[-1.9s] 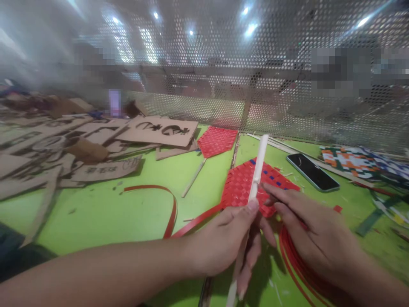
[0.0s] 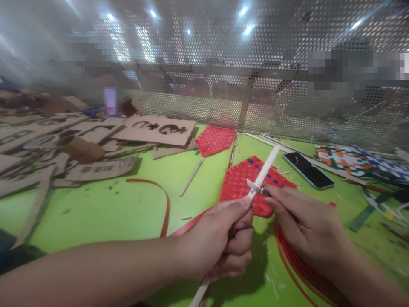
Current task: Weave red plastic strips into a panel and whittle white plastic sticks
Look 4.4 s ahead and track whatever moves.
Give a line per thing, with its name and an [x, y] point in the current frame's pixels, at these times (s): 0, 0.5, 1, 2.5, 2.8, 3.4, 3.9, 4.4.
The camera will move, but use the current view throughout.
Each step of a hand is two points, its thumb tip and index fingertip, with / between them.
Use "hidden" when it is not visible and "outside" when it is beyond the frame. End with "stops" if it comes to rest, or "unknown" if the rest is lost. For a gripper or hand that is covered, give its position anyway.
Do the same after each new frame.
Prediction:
flat white stick: [249, 200] [250, 200] [255, 208] [253, 205] [264, 218] [252, 202] [250, 200] [250, 200]
small metal knife blade: [259, 188] [263, 188] [301, 172] [264, 198] [309, 170] [261, 197] [288, 183] [260, 194]
left hand: [247, 201]/[240, 231] [248, 197]/[239, 229] [256, 210]/[242, 246] [249, 202]/[247, 230] [259, 216]/[246, 250] [250, 205]/[237, 233] [248, 201]/[238, 225] [246, 205]/[235, 232]
right hand: [278, 199]/[265, 188] [271, 205]/[258, 194] [309, 184]/[295, 173] [275, 211]/[260, 204] [302, 185]/[292, 175] [274, 209]/[260, 200] [291, 194]/[280, 187] [275, 206]/[263, 197]

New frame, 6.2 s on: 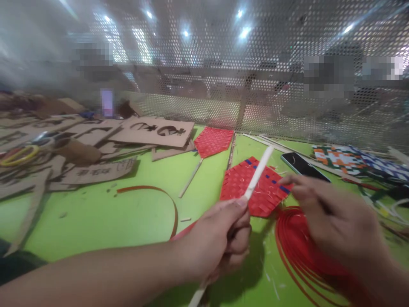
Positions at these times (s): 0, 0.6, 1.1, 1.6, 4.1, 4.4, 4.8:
flat white stick: [247, 198] [252, 208] [250, 206] [248, 202] [252, 207] stops
small metal knife blade: [285, 181] [315, 160] [273, 178] [317, 163] hidden hidden [307, 153]
left hand: [246, 201]/[237, 231] [253, 211]/[238, 247] [246, 206]/[240, 236] [246, 204]/[240, 231] [249, 208]/[245, 238] [249, 208]/[245, 238] [246, 207]/[245, 235]
right hand: [298, 189]/[285, 181] [321, 164]/[309, 161] [280, 189]/[270, 182] [300, 167]/[314, 174] unknown

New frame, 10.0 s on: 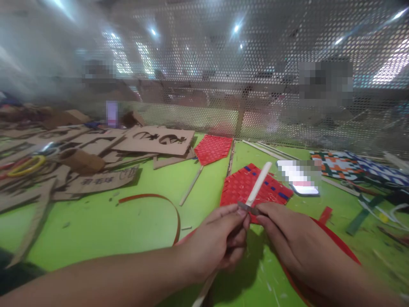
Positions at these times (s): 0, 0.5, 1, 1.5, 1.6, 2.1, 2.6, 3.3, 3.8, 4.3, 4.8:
flat white stick: [246, 209] [249, 210] [248, 213] [244, 211] [246, 213] [244, 210] [244, 211] [244, 216] [248, 212] [253, 223] [248, 211]
small metal knife blade: [251, 209] [279, 184] [266, 193] [253, 203] [251, 207] [267, 187] [249, 206] [274, 177] [254, 203] [296, 170] [254, 198]
left hand: [245, 210]/[246, 227] [246, 212]/[244, 234] [248, 213]/[245, 235] [245, 213]/[242, 232] [246, 212]/[243, 233] [249, 212]/[244, 229] [248, 211]/[249, 221] [246, 216]/[250, 237] [245, 211]/[248, 237] [251, 218]/[256, 234] [252, 212]/[256, 232]
right hand: [260, 222]/[252, 218] [283, 201]/[272, 194] [282, 202]/[271, 201] [271, 210]/[260, 209] [261, 219]/[250, 218] [281, 199]/[271, 198] [262, 215]/[252, 211] [285, 190]/[278, 190] [264, 213]/[255, 217] [294, 182]/[288, 181] [266, 210]/[255, 209]

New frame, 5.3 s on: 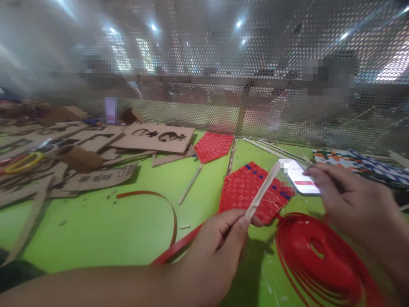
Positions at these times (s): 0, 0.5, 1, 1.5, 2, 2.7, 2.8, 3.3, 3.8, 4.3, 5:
flat white stick: [249, 216] [245, 211] [245, 211] [243, 212] [244, 214] [246, 213] [246, 212] [244, 214] [256, 228] [248, 216] [245, 216]
small metal knife blade: [302, 167] [256, 203] [251, 207] [248, 205] [253, 208] [252, 207] [251, 206] [249, 208] [286, 181] [252, 212] [252, 210]
left hand: [249, 218]/[256, 235] [248, 212]/[252, 231] [245, 212]/[249, 231] [247, 213]/[247, 235] [244, 211]/[248, 232] [247, 210]/[251, 231] [247, 211]/[250, 230] [248, 213]/[250, 237] [257, 225]/[259, 252] [250, 215]/[252, 238] [248, 212]/[250, 234]
right hand: [313, 173]/[307, 173] [271, 214]/[261, 214] [265, 222]/[255, 213] [259, 220]/[250, 217] [267, 222]/[256, 213] [267, 220]/[255, 213] [267, 219]/[255, 212] [263, 221]/[252, 214] [294, 196]/[284, 185] [262, 224]/[252, 222] [264, 221]/[254, 215]

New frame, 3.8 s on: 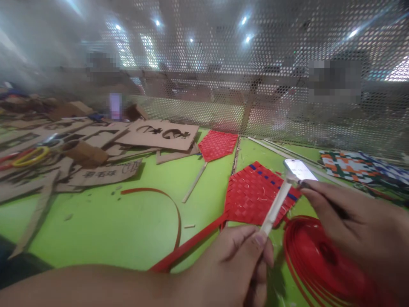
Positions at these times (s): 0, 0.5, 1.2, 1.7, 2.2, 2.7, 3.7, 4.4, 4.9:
flat white stick: [265, 231] [256, 218] [253, 217] [251, 216] [249, 213] [249, 212] [253, 214] [250, 211] [250, 211]
small metal knife blade: [296, 182] [260, 214] [260, 211] [258, 209] [253, 206] [253, 205] [258, 208] [256, 205] [256, 204]
left hand: [265, 228]/[268, 255] [259, 217]/[260, 240] [257, 214]/[258, 237] [256, 214]/[259, 233] [251, 214]/[254, 232] [251, 213]/[252, 234] [258, 212]/[258, 240] [257, 210]/[257, 229] [257, 209]/[253, 228]
right hand: [305, 199]/[293, 187] [271, 227]/[260, 224] [273, 224]/[262, 217] [271, 223]/[260, 217] [276, 226]/[261, 218] [275, 226]/[263, 217] [268, 223]/[256, 223] [271, 221]/[260, 214] [270, 220]/[260, 212]

